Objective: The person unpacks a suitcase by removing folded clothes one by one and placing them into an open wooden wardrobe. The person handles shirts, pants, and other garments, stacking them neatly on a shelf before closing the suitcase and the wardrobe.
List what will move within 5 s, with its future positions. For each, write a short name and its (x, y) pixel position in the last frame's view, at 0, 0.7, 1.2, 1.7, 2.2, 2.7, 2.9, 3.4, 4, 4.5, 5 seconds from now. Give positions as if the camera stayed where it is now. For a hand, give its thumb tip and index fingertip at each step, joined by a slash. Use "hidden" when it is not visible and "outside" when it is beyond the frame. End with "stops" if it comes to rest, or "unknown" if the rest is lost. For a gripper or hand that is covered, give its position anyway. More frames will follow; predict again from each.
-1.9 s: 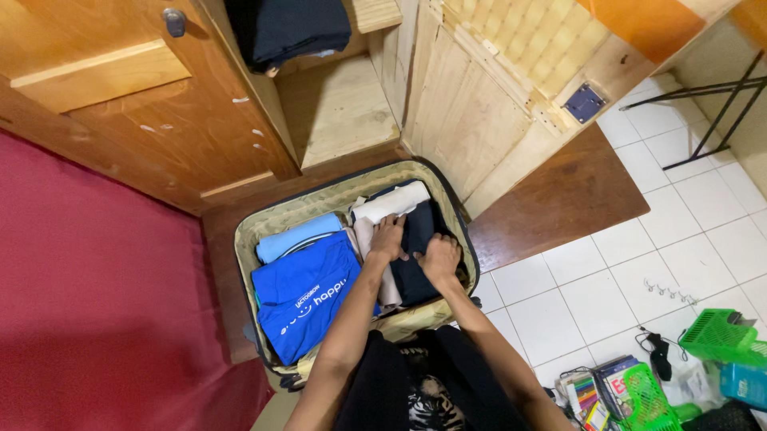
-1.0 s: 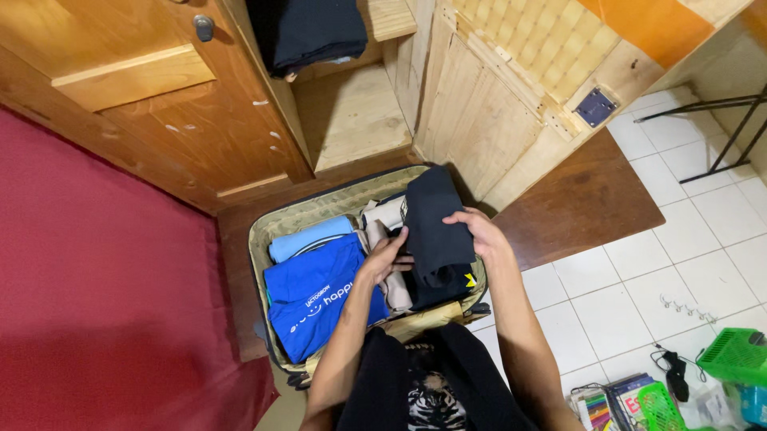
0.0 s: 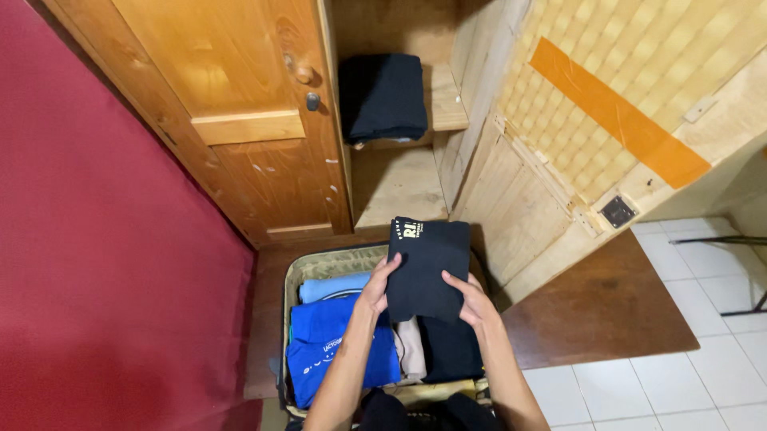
black shirt with gold lettering: (428, 269) (409, 80) (388, 88) (385, 79) (384, 96) stops
beige folded pants: (410, 345) (410, 345) (410, 345) (410, 345) (410, 345) (399, 311) (404, 318) (416, 312) (403, 296) (382, 290) (420, 243)
left hand: (400, 253)/(413, 247) (389, 67)/(361, 44) (392, 75)/(380, 50) (389, 84)/(379, 63) (403, 252)/(404, 239) (396, 308)/(392, 290) (389, 302)/(388, 288) (409, 304)/(396, 285) (422, 291)/(406, 271) (390, 271)/(387, 261) (442, 263)/(399, 224)
right hand: (445, 274)/(436, 264) (419, 66)/(416, 68) (386, 66)/(386, 47) (394, 85)/(397, 67) (407, 248)/(409, 234) (406, 338)/(418, 321) (417, 335)/(430, 318) (437, 318)/(442, 294) (418, 308)/(435, 279) (383, 335)/(409, 274) (420, 290)/(446, 249)

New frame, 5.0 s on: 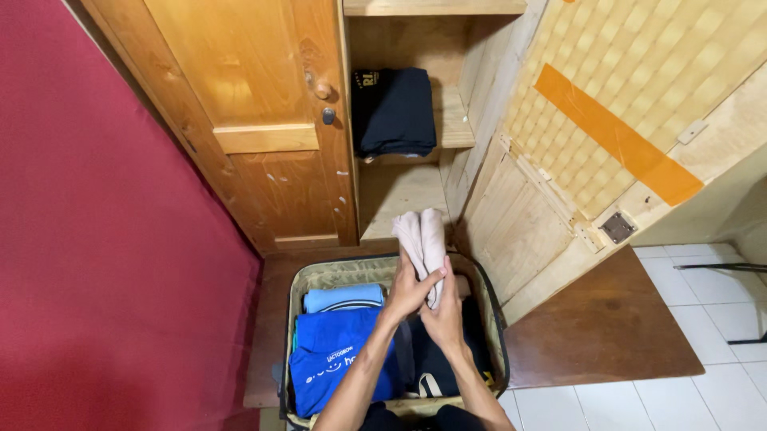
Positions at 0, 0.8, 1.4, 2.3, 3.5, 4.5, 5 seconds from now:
beige folded pants: (423, 249) (444, 56) (454, 74) (455, 133) stops
black garment with yellow logo: (472, 341) (472, 341) (472, 341) (472, 341) (472, 341) (458, 328) (460, 332)
left hand: (444, 270)/(403, 233) (454, 96)/(437, 73) (451, 119)/(449, 96) (419, 331)/(423, 314) (420, 353)/(419, 323) (450, 378)/(447, 334) (454, 393)/(441, 332)
right hand: (422, 297)/(448, 257) (449, 109)/(460, 74) (448, 139)/(460, 109) (429, 353)/(434, 324) (441, 357)/(481, 342) (455, 363)/(467, 346) (449, 340)/(478, 328)

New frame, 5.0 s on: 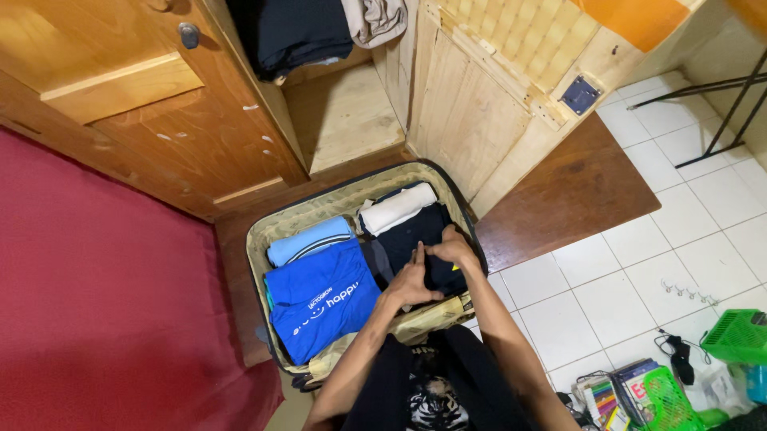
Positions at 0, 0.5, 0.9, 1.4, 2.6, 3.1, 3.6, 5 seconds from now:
black garment with yellow logo: (424, 251) (424, 240) (406, 204) (331, 88) outside (264, 17) stops
blue shirt with 'happy' print: (321, 299) (321, 299) (321, 299) (321, 299) (321, 299) (321, 299) (316, 285) (293, 279)
left hand: (437, 297)/(415, 245) (411, 240)/(400, 215) (401, 209)/(368, 180) (315, 106)/(290, 68) (292, 41)/(263, 7) (315, 247)/(296, 231) (326, 294)/(287, 277) (322, 284)/(297, 261)
right hand: (425, 249)/(450, 230) (442, 210)/(452, 218) (450, 178)/(414, 172) (376, 84)/(374, 67) (314, 38)/(312, 1) (347, 260)/(351, 247) (335, 288)/(335, 274) (310, 254)/(313, 255)

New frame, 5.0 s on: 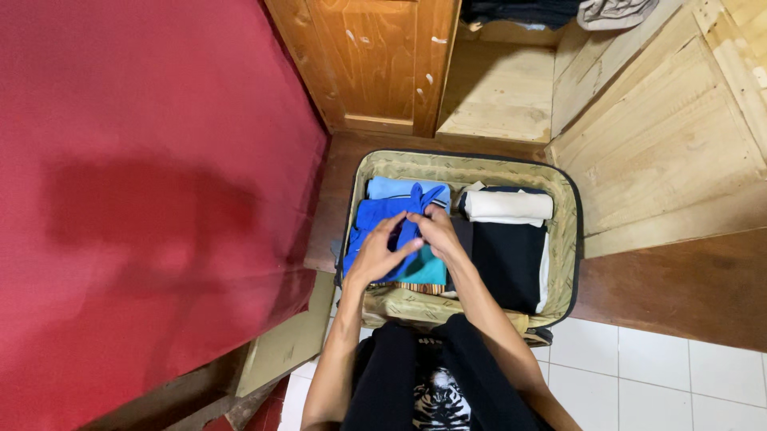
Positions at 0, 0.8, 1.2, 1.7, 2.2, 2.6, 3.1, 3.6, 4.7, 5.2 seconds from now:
blue shirt with 'happy' print: (386, 227) (462, 198) (527, 137) outside outside outside outside stops
turquoise-topped stack of folded clothes: (422, 268) (422, 268) (422, 268) (422, 268) (422, 268) (422, 268) (422, 268) (422, 268) (356, 267) (351, 251)
left hand: (415, 246)/(401, 214) (427, 193)/(398, 180) (470, 113)/(464, 102) outside outside outside (445, 172)/(446, 161) (409, 224)/(404, 218) (394, 264)/(394, 219) (395, 260)/(390, 215)
right hand: (408, 213)/(410, 216) (487, 216)/(485, 193) (566, 137)/(572, 120) outside outside outside (465, 203)/(468, 188) (410, 243)/(417, 214) (408, 260)/(407, 231) (403, 256)/(416, 214)

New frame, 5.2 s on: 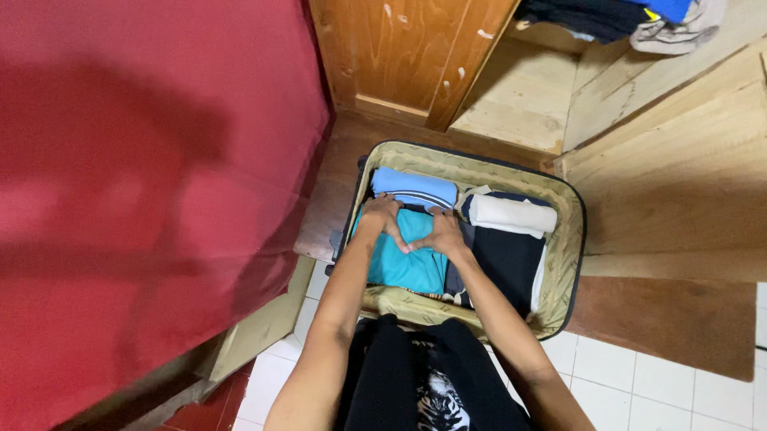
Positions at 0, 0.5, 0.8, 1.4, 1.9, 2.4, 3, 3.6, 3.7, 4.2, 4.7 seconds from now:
turquoise-topped stack of folded clothes: (401, 251) (411, 259) (407, 262) (423, 254) (419, 215) (417, 209) (427, 215) (418, 214) (417, 222) (466, 236) (494, 256)
left hand: (401, 253)/(400, 206) (411, 253)/(413, 217) (407, 259)/(411, 238) (422, 251)/(443, 233) (416, 200)/(419, 175) (408, 191)/(419, 162) (425, 198)/(439, 168) (393, 185)/(413, 166) (402, 196)/(425, 181) (461, 216)/(464, 202) (499, 244)/(487, 235)
right hand: (411, 250)/(428, 209) (454, 244)/(466, 250) (425, 277)/(438, 247) (488, 231)/(462, 227) (497, 234)/(452, 229) (461, 247)/(459, 233) (441, 247)/(448, 224) (512, 257)/(502, 226) (496, 251)/(493, 228) (503, 246)/(486, 239) (507, 246)/(518, 231)

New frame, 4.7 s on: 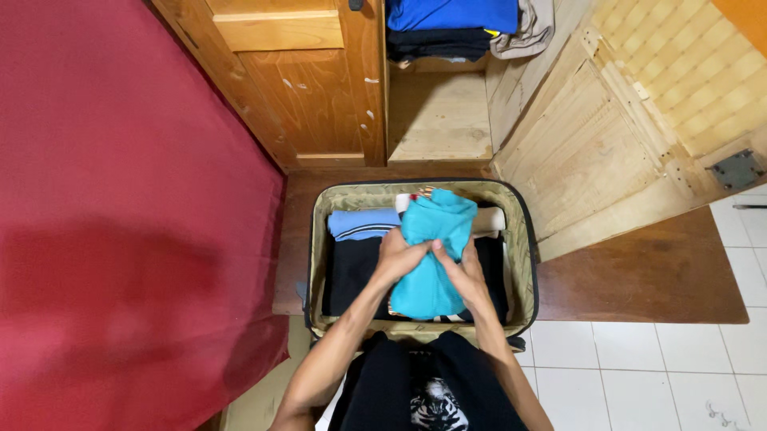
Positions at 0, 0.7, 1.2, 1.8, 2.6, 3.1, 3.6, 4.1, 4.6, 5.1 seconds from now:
turquoise-topped stack of folded clothes: (433, 255) (480, 270) (457, 248) (410, 217) (417, 233) (440, 258) (431, 215) (439, 134) (440, 118) (430, 121)
left hand: (435, 242)/(427, 237) (474, 261)/(465, 228) (428, 231)/(439, 233) (381, 229)/(394, 222) (388, 231)/(397, 226) (422, 246)/(427, 242) (410, 204)/(422, 209) (430, 114)/(427, 122) (429, 95)/(426, 95) (428, 112)/(416, 98)
right hand: (442, 242)/(456, 225) (502, 269)/(474, 260) (464, 221)/(486, 221) (483, 214)/(467, 220) (454, 224)/(429, 225) (468, 240)/(438, 244) (515, 189)/(480, 197) (455, 123)/(458, 127) (453, 85)/(441, 93) (437, 103)/(436, 99)

